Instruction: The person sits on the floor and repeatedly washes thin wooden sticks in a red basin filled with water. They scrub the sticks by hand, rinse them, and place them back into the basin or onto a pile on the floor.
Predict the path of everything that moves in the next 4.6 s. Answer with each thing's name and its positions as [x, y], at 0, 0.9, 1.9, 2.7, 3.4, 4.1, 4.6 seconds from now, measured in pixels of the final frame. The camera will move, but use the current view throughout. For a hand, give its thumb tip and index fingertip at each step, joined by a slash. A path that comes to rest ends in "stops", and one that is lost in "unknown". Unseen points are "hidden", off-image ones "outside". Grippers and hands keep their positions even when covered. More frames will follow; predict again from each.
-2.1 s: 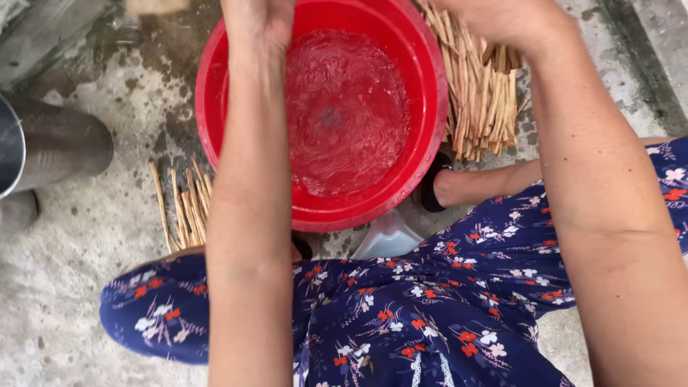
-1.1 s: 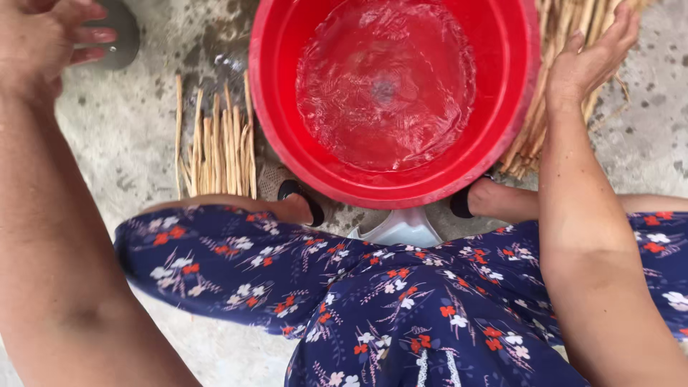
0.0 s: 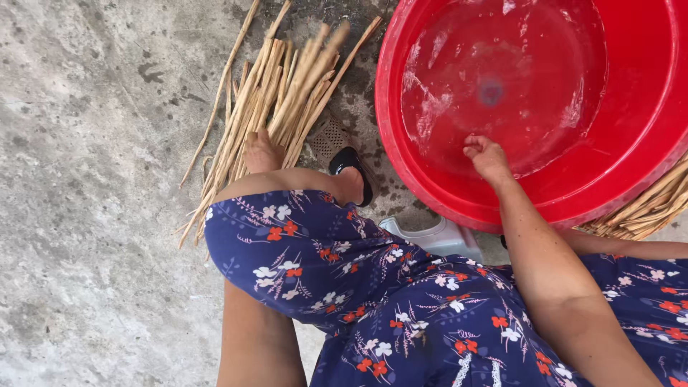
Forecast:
small bundle of tan sticks: [282, 113] [319, 59] [508, 73] [467, 70] [524, 110] [503, 162] [509, 147]
left hand: [278, 140]/[268, 136] [299, 80]/[305, 71] [492, 119]/[472, 112] [463, 123]/[458, 133] [499, 171]/[495, 171] [518, 206]/[491, 187] [513, 185]/[487, 181]
right hand: [465, 148]/[465, 138] [521, 130]/[519, 120] [484, 129]/[482, 120] [466, 145]/[473, 136] [569, 108]/[522, 107] [597, 117]/[566, 119] [515, 111]/[504, 110]

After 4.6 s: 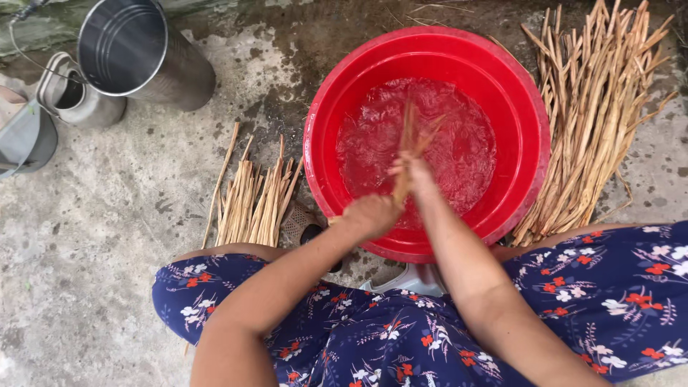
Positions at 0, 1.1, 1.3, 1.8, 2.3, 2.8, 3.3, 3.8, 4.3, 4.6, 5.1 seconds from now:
small bundle of tan sticks: [402, 181] [413, 205] [363, 181] [416, 214] [366, 158] [415, 221] [411, 194] [408, 138] [398, 138] [420, 157] [468, 196]
left hand: [395, 206]/[382, 209] [392, 224]/[378, 221] [362, 188]/[349, 198] [400, 237]/[382, 237] [369, 189]/[360, 199] [406, 239]/[396, 241] [415, 228]/[407, 227] [412, 164]/[410, 153] [396, 199]/[386, 205] [436, 218]/[428, 211] [454, 232]/[441, 230]
right hand: [407, 154]/[400, 156] [470, 156]/[456, 159] [465, 145]/[444, 156] [448, 161]/[445, 162] [384, 151]/[374, 160] [468, 156]/[453, 158] [403, 167]/[404, 166] [454, 161]/[446, 165] [430, 172]/[433, 181] [409, 189]/[413, 182] [474, 134]/[465, 136]

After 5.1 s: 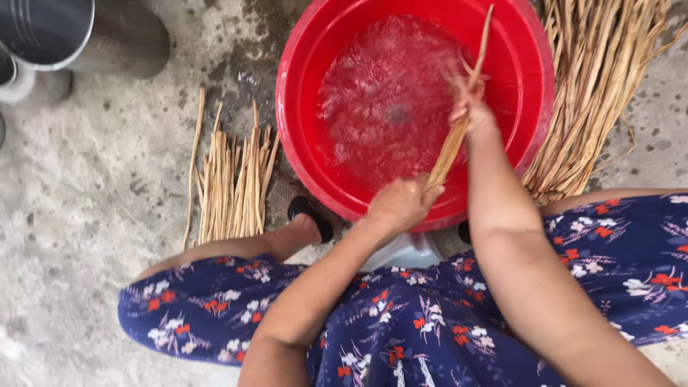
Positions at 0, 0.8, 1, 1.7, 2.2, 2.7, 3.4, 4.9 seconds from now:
small bundle of tan sticks: [451, 145] [451, 152] [419, 134] [433, 147] [421, 138] [439, 104] [397, 168] [332, 30]
left hand: [437, 183]/[424, 182] [435, 211]/[425, 197] [395, 177]/[383, 169] [399, 202]/[391, 191] [400, 197]/[387, 200] [379, 171]/[371, 155] [350, 154]/[346, 156] outside
right hand: [459, 76]/[449, 78] [487, 73]/[472, 75] [495, 49]/[451, 65] [498, 63]/[476, 71] [419, 82]/[413, 82] [447, 66]/[445, 68] [420, 141]/[421, 141] [269, 0]/outside

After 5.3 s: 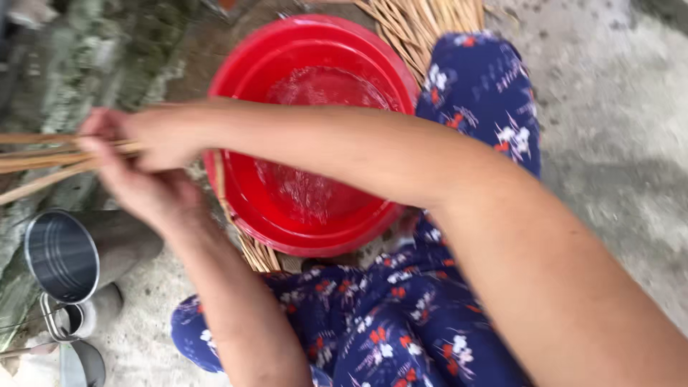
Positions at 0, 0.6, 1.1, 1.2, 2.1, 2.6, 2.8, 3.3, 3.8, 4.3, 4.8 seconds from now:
small bundle of tan sticks: [113, 151] [279, 126] [267, 139] [269, 137] [226, 128] [258, 92] [241, 116] [277, 103] [223, 143] [268, 75] [257, 71]
left hand: [94, 149]/[108, 121] [229, 110]/[254, 92] [217, 120]/[248, 102] [219, 116]/[252, 94] [158, 99]/[202, 96] [211, 90]/[249, 76] [221, 109]/[260, 96] [256, 103]/[274, 94] [155, 125]/[198, 127] [264, 103]/[280, 89] [284, 114]/[314, 125]
right hand: [127, 173]/[108, 156] [239, 102]/[247, 86] [245, 117]/[237, 105] [243, 105]/[234, 93] [220, 105]/[223, 82] [229, 76]/[233, 97] [222, 122]/[224, 115] [258, 74]/[260, 63] [247, 159]/[235, 117] [250, 63]/[261, 95] [250, 86]/[244, 79]

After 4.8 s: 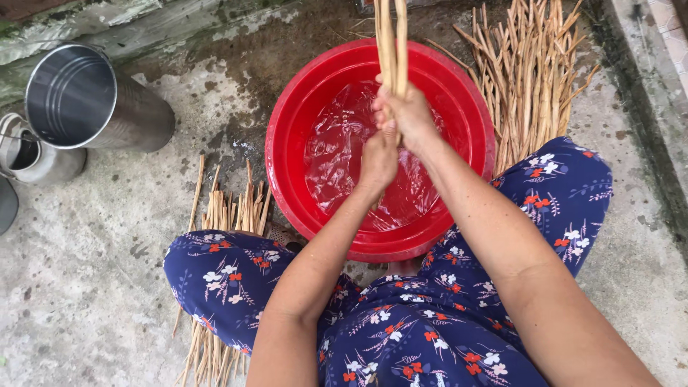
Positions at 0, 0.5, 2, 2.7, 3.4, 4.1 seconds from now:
small bundle of tan sticks: [394, 81] [420, 84] [408, 112] [382, 118] [358, 126] [358, 134]
left hand: [389, 124]/[401, 146] [403, 130]/[416, 129] [417, 176]/[414, 191] [378, 174]/[383, 202] [349, 186]/[353, 198] [352, 185]/[351, 194]
right hand: [384, 87]/[379, 79] [435, 35]/[415, 32] [417, 79]/[405, 89] [364, 124]/[357, 122] [356, 132]/[347, 127] [357, 135]/[353, 142]

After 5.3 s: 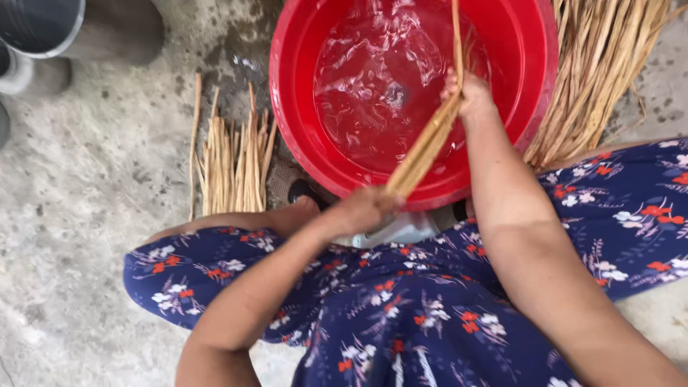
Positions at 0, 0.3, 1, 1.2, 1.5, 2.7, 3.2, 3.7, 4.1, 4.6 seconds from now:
small bundle of tan sticks: [435, 129] [395, 96] [424, 90] [427, 78] [428, 80] [384, 68] [445, 128] [430, 106] [416, 73] [419, 69]
left hand: [407, 202]/[399, 218] [379, 168]/[377, 193] [346, 128]/[341, 124] [359, 131]/[353, 129] [342, 103]/[339, 104] [358, 129]/[362, 144] [407, 181]/[400, 187] [407, 157]/[399, 171] [363, 122]/[355, 127] [400, 129]/[391, 138]
right hand: [455, 53]/[440, 60] [401, 72]/[386, 75] [415, 99]/[417, 97] [374, 101]/[381, 92] [453, 82]/[450, 75] [362, 78]/[357, 84] [472, 58]/[459, 65] [426, 76]/[423, 81] [396, 100]/[397, 94] [404, 100]/[410, 107]

